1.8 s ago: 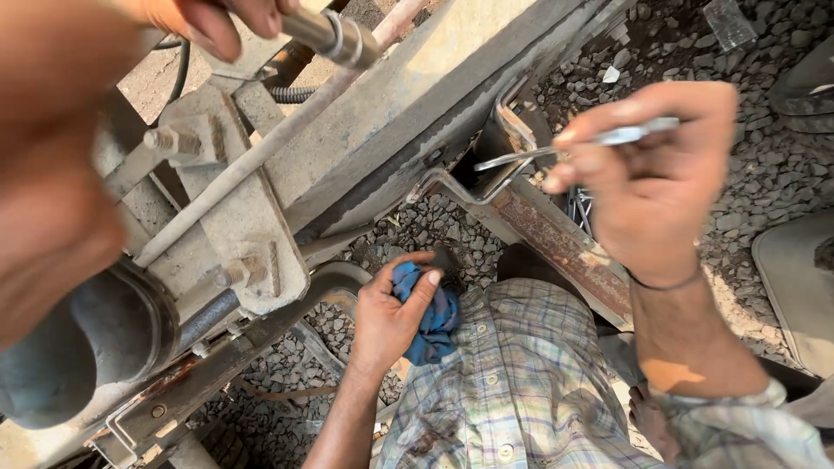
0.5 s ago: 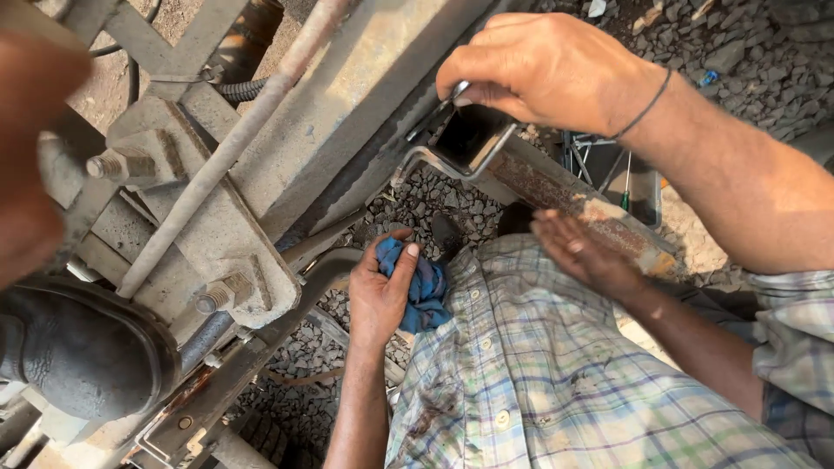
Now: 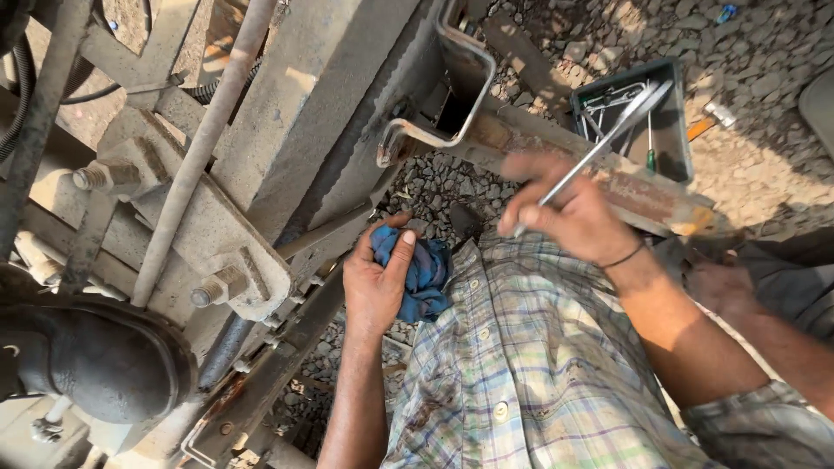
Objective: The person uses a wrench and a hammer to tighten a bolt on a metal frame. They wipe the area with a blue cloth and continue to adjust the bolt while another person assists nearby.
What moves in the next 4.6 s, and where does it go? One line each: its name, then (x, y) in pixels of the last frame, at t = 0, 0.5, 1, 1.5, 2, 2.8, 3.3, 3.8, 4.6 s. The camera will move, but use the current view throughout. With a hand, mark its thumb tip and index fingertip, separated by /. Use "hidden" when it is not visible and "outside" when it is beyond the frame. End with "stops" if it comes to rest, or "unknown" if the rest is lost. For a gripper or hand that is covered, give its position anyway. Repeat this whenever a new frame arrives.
silver combination wrench: (593, 155) (391, 188) (371, 171) (368, 178) (369, 196) (373, 178) (374, 178) (375, 178) (379, 168)
blue cloth rag: (417, 274) (304, 296) (287, 287) (286, 291) (297, 289) (292, 299) (289, 300) (300, 290) (311, 272)
left hand: (413, 233)/(404, 219) (284, 307)/(272, 303) (292, 326)/(269, 313) (286, 325)/(264, 312) (303, 308)/(274, 293) (294, 321)/(269, 313) (295, 338)/(261, 315) (296, 311)/(273, 304) outside
right hand: (525, 213)/(510, 179) (390, 198)/(383, 206) (364, 188)/(352, 188) (356, 198)/(346, 196) (361, 222)/(358, 229) (373, 189)/(362, 181) (374, 181)/(367, 195) (376, 181)/(367, 184) (376, 182)/(366, 181)

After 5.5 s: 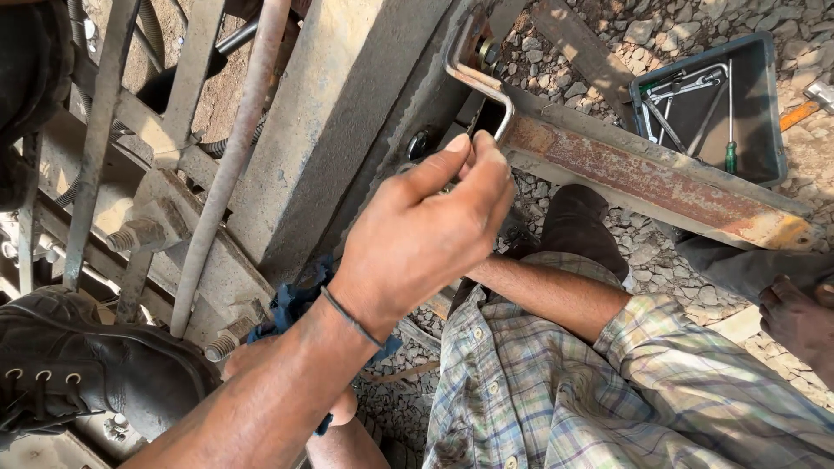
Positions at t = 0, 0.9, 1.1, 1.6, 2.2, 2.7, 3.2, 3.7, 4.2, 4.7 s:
silver combination wrench: (417, 150) (410, 186) (404, 188) (393, 202) (414, 198) (410, 203) (416, 199) (417, 180) (417, 182) (411, 191)
blue cloth rag: (297, 310) (305, 314) (290, 312) (347, 331) (326, 336) (327, 333) (324, 341) (328, 342) stops
left hand: (440, 143)/(455, 128) (446, 223)/(468, 204) (419, 208)/(441, 193) (331, 204)/(284, 187) (312, 365)/(297, 355) (308, 371)/(293, 366) (307, 392)/(296, 378) (314, 382)/(297, 370) (312, 383)/(299, 371) (307, 395)/(298, 383)
right hand: (450, 134)/(461, 141) (436, 175)/(440, 177) (398, 214)/(393, 223) (379, 215)/(374, 239) (404, 216)/(404, 222) (403, 221)/(402, 221) (414, 212)/(416, 207) (404, 216)/(404, 217) (409, 204)/(412, 208) (394, 222)/(395, 232)

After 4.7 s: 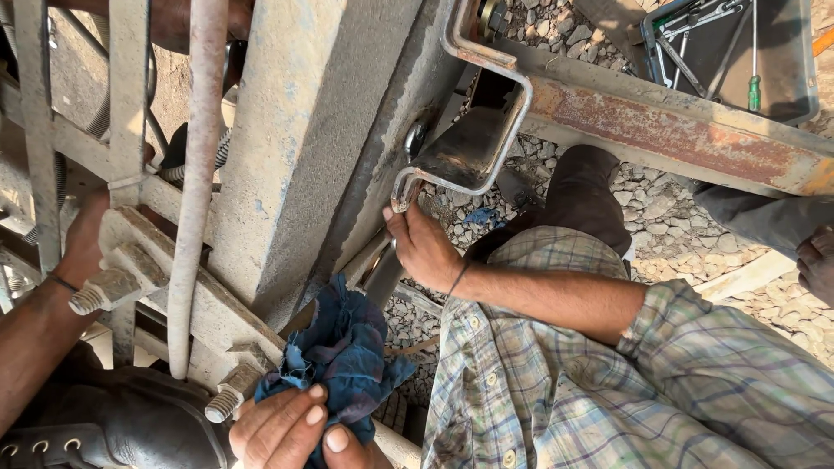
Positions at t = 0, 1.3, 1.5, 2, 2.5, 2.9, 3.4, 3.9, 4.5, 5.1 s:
silver combination wrench: (409, 176) (414, 173) (406, 191) (406, 196) (398, 205) (409, 215) (417, 189) (389, 204) (418, 174) (419, 202)
left hand: (324, 421)/(313, 408) (332, 418)/(321, 404) (338, 417)/(324, 405) (338, 413)/(324, 407) (335, 411)/(322, 403) (330, 412)/(315, 401) (332, 419)/(316, 406) (335, 442)/(312, 416) (331, 426)/(317, 407) (341, 425)/(326, 407)
right hand: (395, 212)/(397, 222) (407, 211)/(402, 213) (392, 215)/(388, 230) (389, 216)/(388, 235) (384, 217)/(376, 248) (396, 245)/(396, 258) (415, 212)/(414, 213) (382, 236)/(376, 266) (408, 202)/(407, 209) (414, 227)/(415, 237)

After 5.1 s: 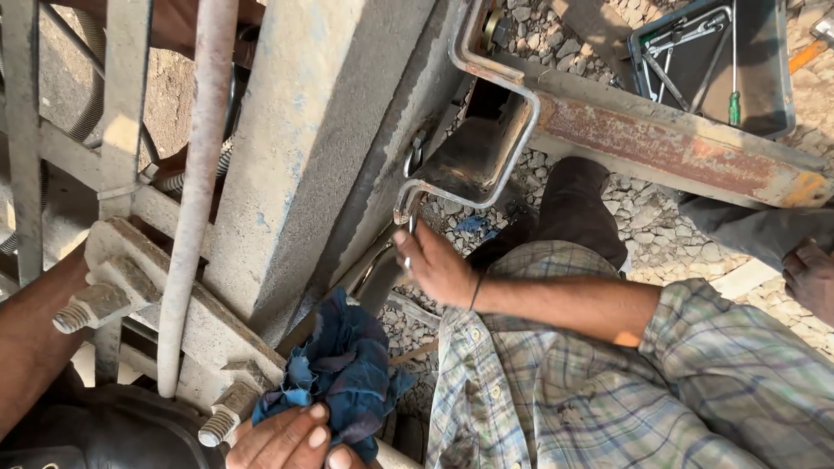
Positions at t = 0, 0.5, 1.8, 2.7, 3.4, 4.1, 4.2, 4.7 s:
silver combination wrench: (412, 211) (393, 247) (395, 221) (394, 238) (395, 230) (396, 234) (403, 245) (397, 218)
right hand: (407, 236)/(407, 247) (380, 268)/(373, 300) (386, 240)/(385, 263) (382, 265)/(373, 313) (386, 264)/(378, 304) (388, 270)/(377, 302) (395, 267)/(390, 290) (386, 255)/(383, 287)

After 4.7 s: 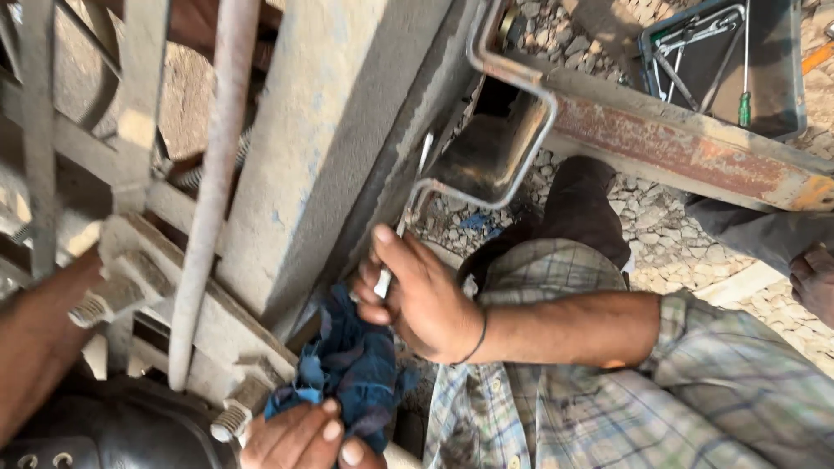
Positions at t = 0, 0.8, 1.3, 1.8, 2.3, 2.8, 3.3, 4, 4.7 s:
silver combination wrench: (405, 215) (408, 229) (406, 215) (428, 182) (410, 230) (406, 216) (424, 218) (409, 219) (415, 225)
left hand: (341, 434)/(327, 419) (342, 427)/(334, 414) (355, 438)/(337, 416) (340, 435)/(334, 420) (345, 437)/(332, 417) (343, 426)/(330, 413) (340, 401)/(329, 380) (342, 409)/(329, 386) (353, 405)/(334, 383)
right hand: (393, 251)/(390, 283) (399, 250)/(395, 268) (396, 234)/(395, 261) (407, 201)/(413, 205) (398, 249)/(397, 278) (393, 253)/(385, 278) (413, 237)/(411, 245) (397, 246)/(392, 266) (398, 252)/(389, 266)

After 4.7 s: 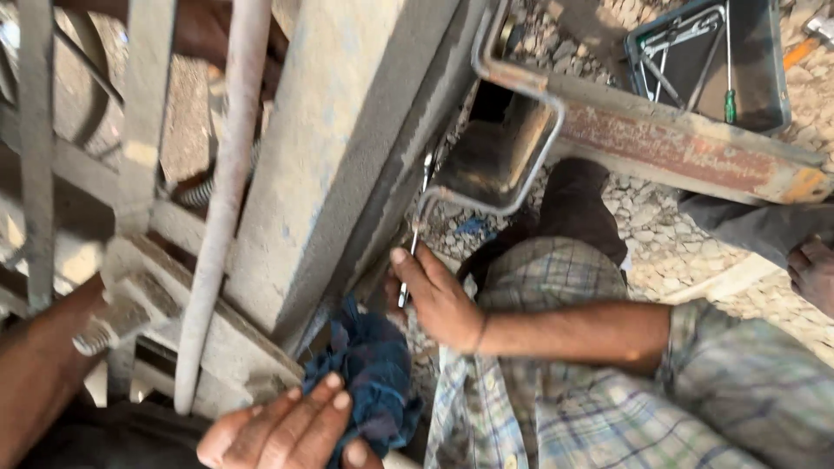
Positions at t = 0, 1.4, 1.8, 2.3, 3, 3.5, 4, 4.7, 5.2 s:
silver combination wrench: (416, 232) (409, 229) (424, 172) (416, 193) (404, 207) (398, 208) (413, 192) (417, 181) (398, 200)
left hand: (364, 418)/(343, 396) (339, 407)/(329, 387) (338, 410)/(328, 393) (341, 408)/(329, 394) (347, 406)/(338, 374) (336, 406)/(326, 382) (342, 407)/(330, 383) (338, 406)/(326, 382) (347, 407)/(331, 374)
right hand: (400, 260)/(391, 275) (391, 258)/(388, 273) (412, 211)/(406, 219) (398, 221)/(400, 227) (377, 214)/(370, 249) (383, 238)/(378, 243) (394, 230)/(393, 235) (415, 205)/(423, 185) (381, 233)/(371, 257)

